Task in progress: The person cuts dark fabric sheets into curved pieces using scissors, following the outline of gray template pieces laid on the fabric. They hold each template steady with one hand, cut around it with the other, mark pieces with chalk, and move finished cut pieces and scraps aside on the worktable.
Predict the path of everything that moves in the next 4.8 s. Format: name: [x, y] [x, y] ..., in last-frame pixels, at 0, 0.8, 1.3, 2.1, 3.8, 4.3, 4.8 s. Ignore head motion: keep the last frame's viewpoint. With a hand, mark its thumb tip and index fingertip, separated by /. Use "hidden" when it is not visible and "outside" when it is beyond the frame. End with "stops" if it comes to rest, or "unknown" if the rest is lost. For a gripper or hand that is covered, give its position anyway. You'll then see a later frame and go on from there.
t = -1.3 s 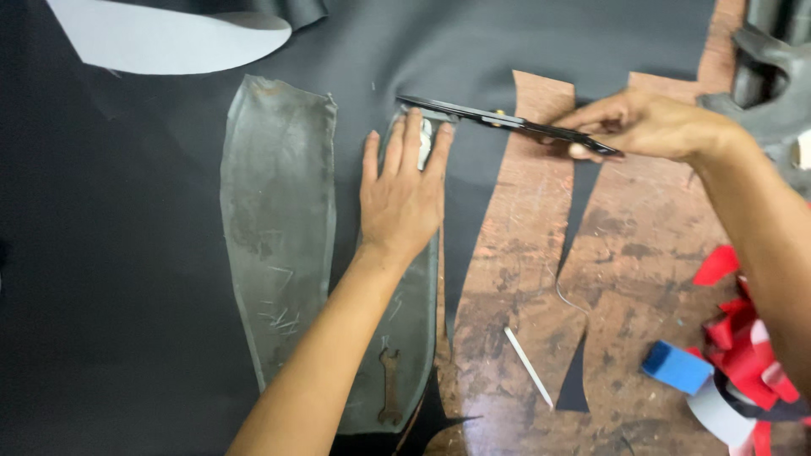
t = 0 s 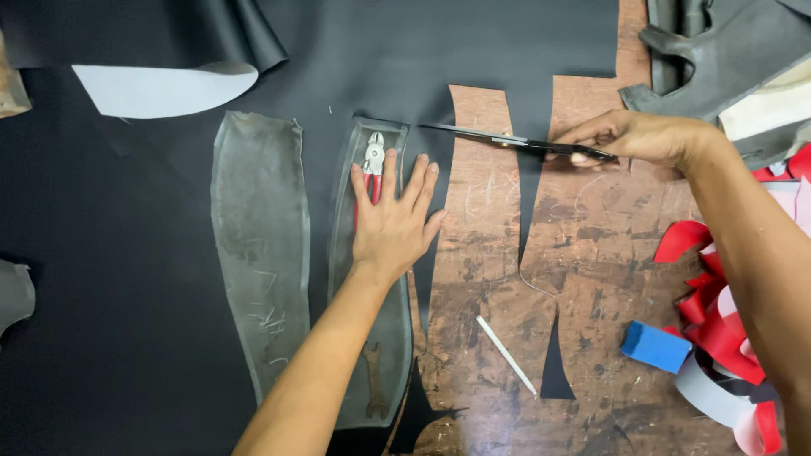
black-handled tailor scissors: [517, 142] [512, 140] [588, 159] [625, 110] hidden hidden hidden
wide dark fabric scrap strip: [426, 253] [426, 253] [437, 200] [428, 212] hidden [319, 440] hidden
thin tapered dark fabric scrap: [527, 193] [527, 193] [527, 193] [527, 193] hidden outside hidden
left hand: [445, 214]/[432, 164] [442, 214]/[431, 166] [468, 231]/[459, 188] [548, 228]/[545, 180] [455, 295]/[461, 279] outside outside
right hand: [568, 164]/[546, 152] [557, 161]/[539, 151] [639, 184]/[612, 161] [673, 140]/[650, 125] [475, 288]/[473, 273] unknown

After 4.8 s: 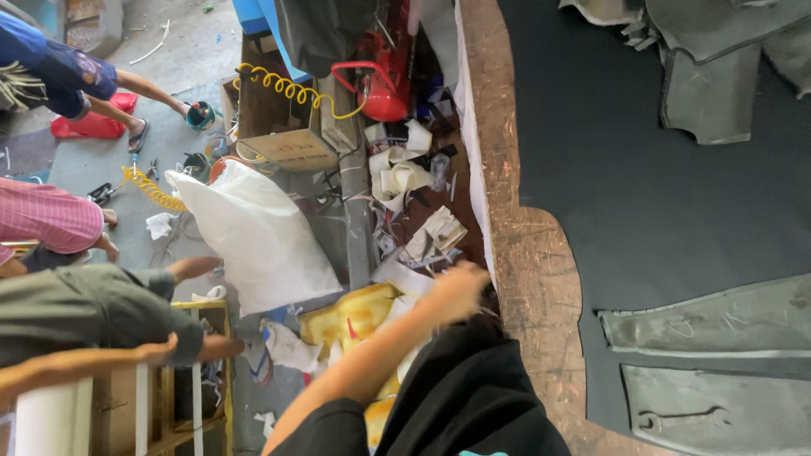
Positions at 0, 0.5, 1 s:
left hand: [473, 300]/[481, 281] [553, 298]/[563, 295] [655, 371]/[679, 379]

